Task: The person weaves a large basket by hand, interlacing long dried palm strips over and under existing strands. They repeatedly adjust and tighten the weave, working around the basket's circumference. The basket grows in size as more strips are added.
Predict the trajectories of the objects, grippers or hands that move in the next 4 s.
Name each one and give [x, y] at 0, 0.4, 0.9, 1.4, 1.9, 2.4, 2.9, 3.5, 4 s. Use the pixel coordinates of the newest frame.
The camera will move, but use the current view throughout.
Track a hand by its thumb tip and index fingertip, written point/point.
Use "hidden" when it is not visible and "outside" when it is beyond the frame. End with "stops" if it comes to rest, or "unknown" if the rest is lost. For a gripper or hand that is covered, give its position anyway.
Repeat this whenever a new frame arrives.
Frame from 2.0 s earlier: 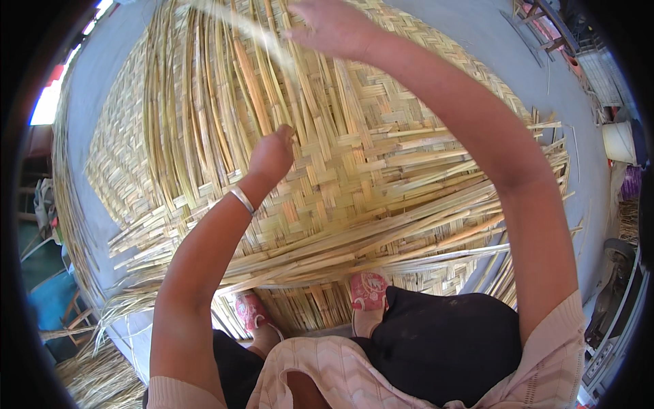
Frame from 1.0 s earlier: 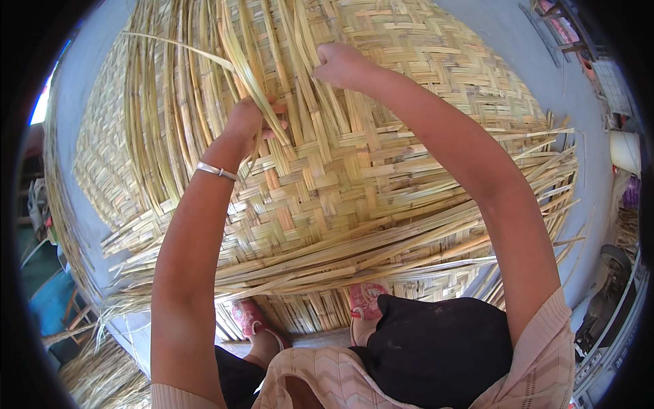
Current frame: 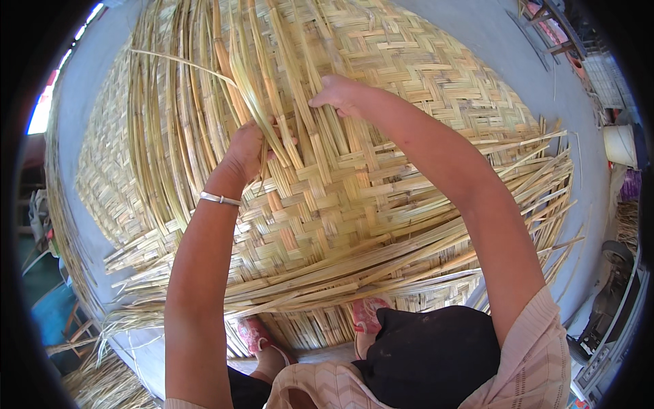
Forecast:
long dried palm strip: [255, 115] [257, 118] [265, 136] [299, 107] [346, 105] [356, 128] [356, 120] [353, 115] [331, 83]
bunch of yellow-green palm strips: [251, 97] [253, 98] [249, 103] [242, 91] [251, 88] [253, 86] [254, 87] [256, 86] [263, 76]
left hand: [267, 117]/[279, 119] [266, 119]/[281, 118] [278, 121]/[292, 124] [282, 128]/[284, 131] [272, 142]/[269, 146] [270, 141]/[269, 140] [273, 140]/[273, 142] [270, 140]/[268, 141] [272, 102]/[280, 103]
right hand: [305, 103]/[306, 96] [313, 98]/[309, 91] [286, 87]/[282, 99] [318, 80]/[312, 82] [392, 72]/[382, 80] [430, 93]/[428, 105] [522, 105]/[505, 101] [385, 98]/[376, 103] [344, 64]/[337, 72]

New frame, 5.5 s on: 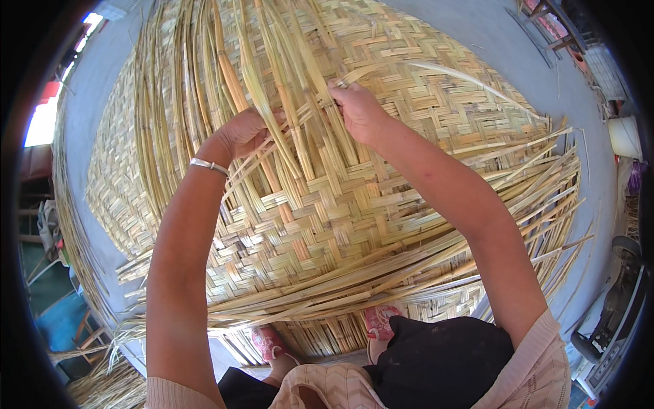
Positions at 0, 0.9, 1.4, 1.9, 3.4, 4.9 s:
long dried palm strip: [312, 107] [356, 116] [365, 125] [364, 124] [369, 145] [371, 150]
bunch of yellow-green palm strips: [257, 92] [269, 108] stops
left hand: [287, 112]/[288, 116] [279, 156]/[272, 166] [282, 159]/[274, 166] [271, 159]/[262, 164] [295, 176]/[284, 169] [328, 188]/[312, 163]
right hand: [328, 82]/[320, 83] [375, 102]/[370, 103] [424, 87]/[413, 89] [453, 99]/[440, 97] [465, 112]/[457, 113] [405, 134]/[395, 137]

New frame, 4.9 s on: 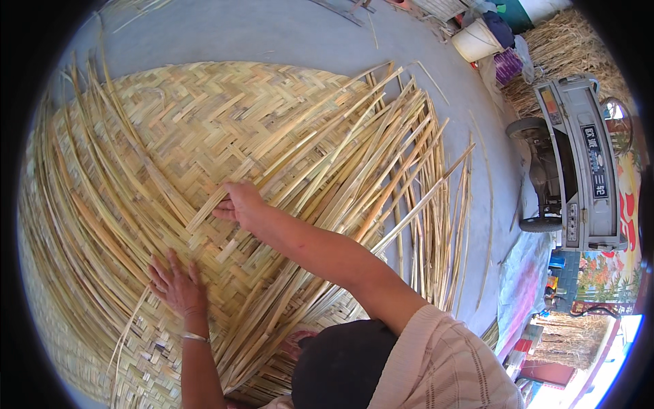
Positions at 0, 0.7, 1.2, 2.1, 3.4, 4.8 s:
long dried palm strip: [204, 212] [197, 228] [151, 284] [151, 287] [149, 285] [146, 289]
left hand: [190, 264]/[167, 251] [204, 270]/[181, 257] [129, 307]/[136, 300] [148, 289]/[152, 287] [148, 282]/[152, 285] [141, 287]/[144, 288]
right hand: [224, 180]/[219, 187] [210, 219]/[215, 225] [175, 266]/[164, 265] [158, 277]/[159, 276] [155, 273]/[155, 274] [155, 284]/[156, 277]

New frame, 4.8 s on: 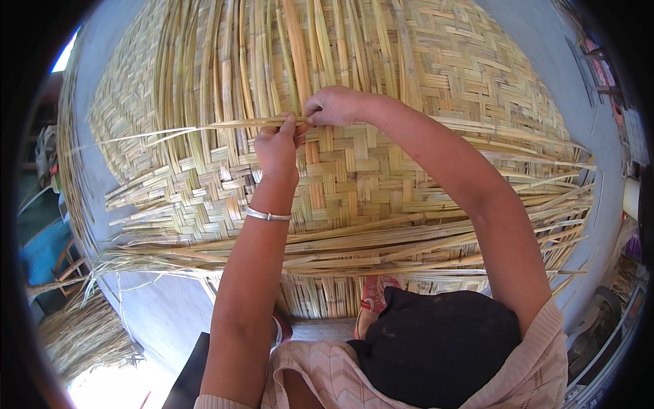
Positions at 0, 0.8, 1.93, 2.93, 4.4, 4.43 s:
long dried palm strip: [296, 121] [284, 109] [325, 93] [315, 97] [273, 118] [273, 117]
pair of greenish palm strips: hidden [265, 74] [279, 52] [273, 53] [280, 69] [280, 68]
left hand: [294, 115]/[293, 118] [250, 99]/[258, 99] [297, 81]/[287, 82] [294, 96]/[283, 99] [271, 84]/[276, 82] [274, 85]/[278, 84]
right hand: [308, 125]/[312, 121] [311, 122]/[315, 120] [322, 116]/[326, 118] [322, 114]/[321, 104] [310, 118]/[304, 117] [310, 118]/[304, 117]

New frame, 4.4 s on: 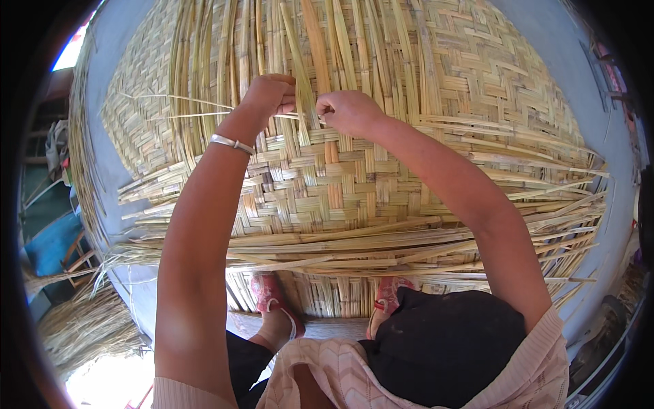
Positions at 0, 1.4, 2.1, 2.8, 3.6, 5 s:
long dried palm strip: [291, 116] [324, 118] [321, 118] [294, 118] [293, 130] [270, 134]
pair of greenish palm strips: [299, 66] [319, 72] [310, 77] [310, 77] [310, 77] hidden
left hand: [293, 83]/[296, 82] [300, 110]/[300, 105] [296, 113]/[293, 109] [281, 116]/[276, 115] [267, 137]/[262, 138] [246, 137]/[244, 135]
right hand: [330, 117]/[323, 116] [333, 114]/[329, 116] [332, 116]/[330, 119] [335, 117]/[329, 117] [341, 143]/[337, 136] [290, 133]/[296, 128]

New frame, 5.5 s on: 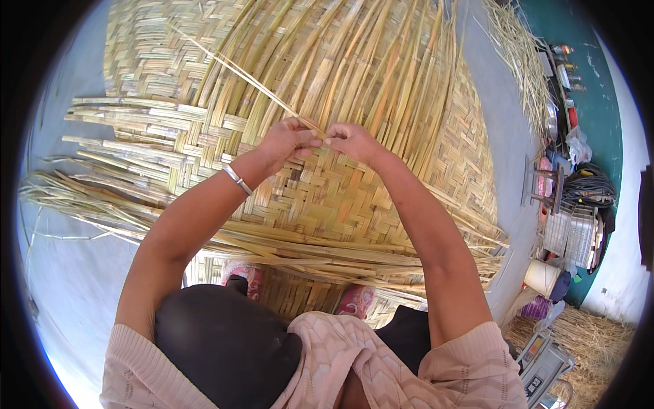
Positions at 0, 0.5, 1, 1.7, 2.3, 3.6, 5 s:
long dried palm strip: [315, 129] [315, 135] [310, 132] [305, 130] [280, 118] [255, 120] [347, 119]
left hand: [314, 131]/[314, 127] [314, 129]/[313, 133] [302, 117]/[298, 125] [289, 112]/[285, 115] [242, 88]/[239, 92] [185, 103]/[182, 101] [311, 93]/[301, 88]

